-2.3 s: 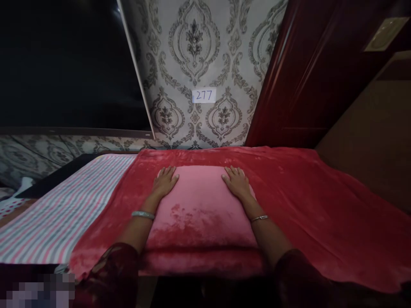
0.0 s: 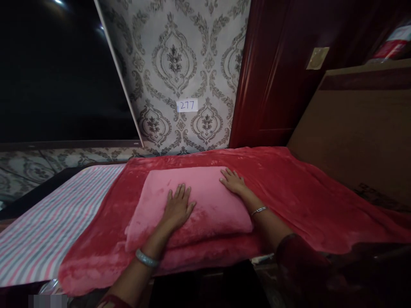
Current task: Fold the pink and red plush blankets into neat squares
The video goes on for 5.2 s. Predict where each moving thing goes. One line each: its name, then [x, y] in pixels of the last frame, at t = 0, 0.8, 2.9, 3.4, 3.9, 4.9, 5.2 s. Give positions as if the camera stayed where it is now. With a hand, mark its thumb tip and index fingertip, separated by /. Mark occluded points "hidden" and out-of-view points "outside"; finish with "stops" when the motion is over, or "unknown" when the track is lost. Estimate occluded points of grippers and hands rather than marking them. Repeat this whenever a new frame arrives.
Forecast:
folded pink plush blanket: [189, 203] [189, 203] [190, 203] [192, 175] [195, 199] [195, 198] [198, 197]
left hand: [193, 202]/[189, 189] [185, 183]/[181, 174] [158, 175]/[155, 175] [138, 190]/[135, 185] [150, 210]/[140, 219] unknown
right hand: [220, 178]/[221, 170] [197, 180]/[197, 172] [221, 176]/[221, 179] [247, 173]/[244, 169] [245, 208]/[246, 214] [226, 168]/[227, 171] [227, 167]/[229, 168]

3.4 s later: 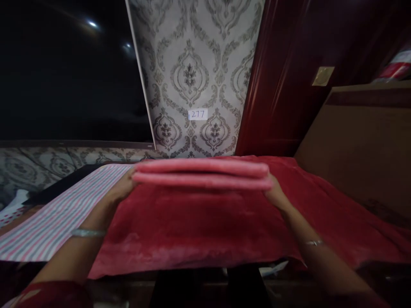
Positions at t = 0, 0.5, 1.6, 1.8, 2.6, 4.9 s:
folded pink plush blanket: [202, 175] [202, 198] [201, 200] [203, 199] [199, 198] [202, 219]
left hand: [153, 185]/[150, 181] [160, 205]/[151, 213] unknown
right hand: [252, 178]/[249, 174] [249, 212]/[250, 218] [232, 173]/[233, 177] [233, 172]/[235, 174] [240, 187]/[242, 191] [232, 180]/[232, 184]

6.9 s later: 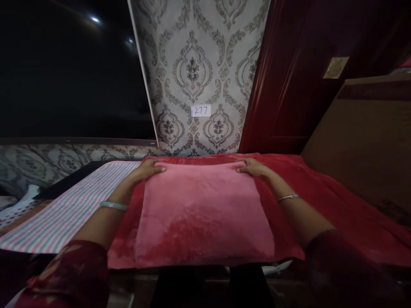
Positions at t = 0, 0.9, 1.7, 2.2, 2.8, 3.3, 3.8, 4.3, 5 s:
folded pink plush blanket: [203, 210] [200, 194] [199, 194] [201, 195] [200, 194] [200, 194] [200, 194] [200, 194] [201, 187]
right hand: [236, 170]/[233, 166] [252, 202]/[248, 202] [239, 190]/[241, 188] [232, 175]/[234, 172] [203, 181]/[201, 174] [216, 178]/[216, 172] [215, 198]/[213, 185] [232, 223]/[226, 203] [254, 202]/[244, 189]

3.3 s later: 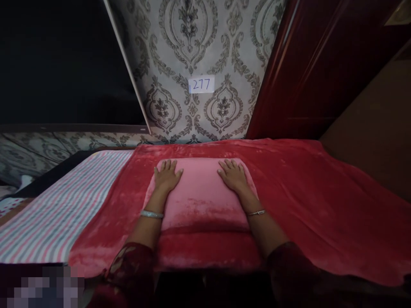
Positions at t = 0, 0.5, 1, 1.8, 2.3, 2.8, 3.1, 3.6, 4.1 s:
folded pink plush blanket: [200, 192] [200, 192] [200, 192] [203, 187] [200, 211] [204, 213] stops
left hand: [181, 169]/[175, 161] [194, 199]/[196, 183] [173, 228]/[176, 204] [137, 208]/[142, 193] [144, 146]/[140, 148] [166, 163]/[164, 162] [197, 195]/[197, 179] [176, 182]/[172, 170] [164, 178]/[161, 170]
right hand: [220, 170]/[220, 163] [220, 196]/[216, 180] [239, 225]/[232, 201] [269, 205]/[256, 188] [262, 147]/[258, 147] [240, 162]/[238, 162] [202, 194]/[196, 180] [228, 177]/[227, 169] [240, 174]/[239, 166]

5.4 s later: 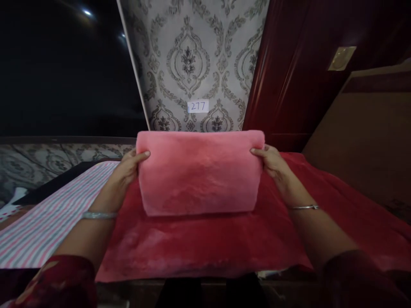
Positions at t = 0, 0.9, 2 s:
folded pink plush blanket: [201, 173] [201, 201] [202, 201]
left hand: [153, 153]/[151, 150] [156, 189]/[157, 190] [147, 206]/[145, 201]
right hand: [247, 153]/[249, 149] [244, 187]/[241, 189] [254, 211]/[254, 200]

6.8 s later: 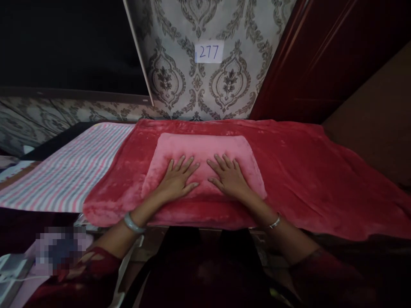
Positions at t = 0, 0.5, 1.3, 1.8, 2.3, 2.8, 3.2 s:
left hand: [197, 181]/[199, 163] [186, 182]/[183, 166] [208, 209]/[213, 187] [205, 209]/[212, 190] [196, 163]/[203, 153] [180, 151]/[181, 140] [199, 178]/[202, 161]
right hand: [209, 177]/[208, 161] [226, 176]/[226, 163] [203, 175]/[193, 165] [215, 152]/[211, 141] [192, 189]/[182, 177] [193, 181]/[183, 173] [216, 149]/[214, 139]

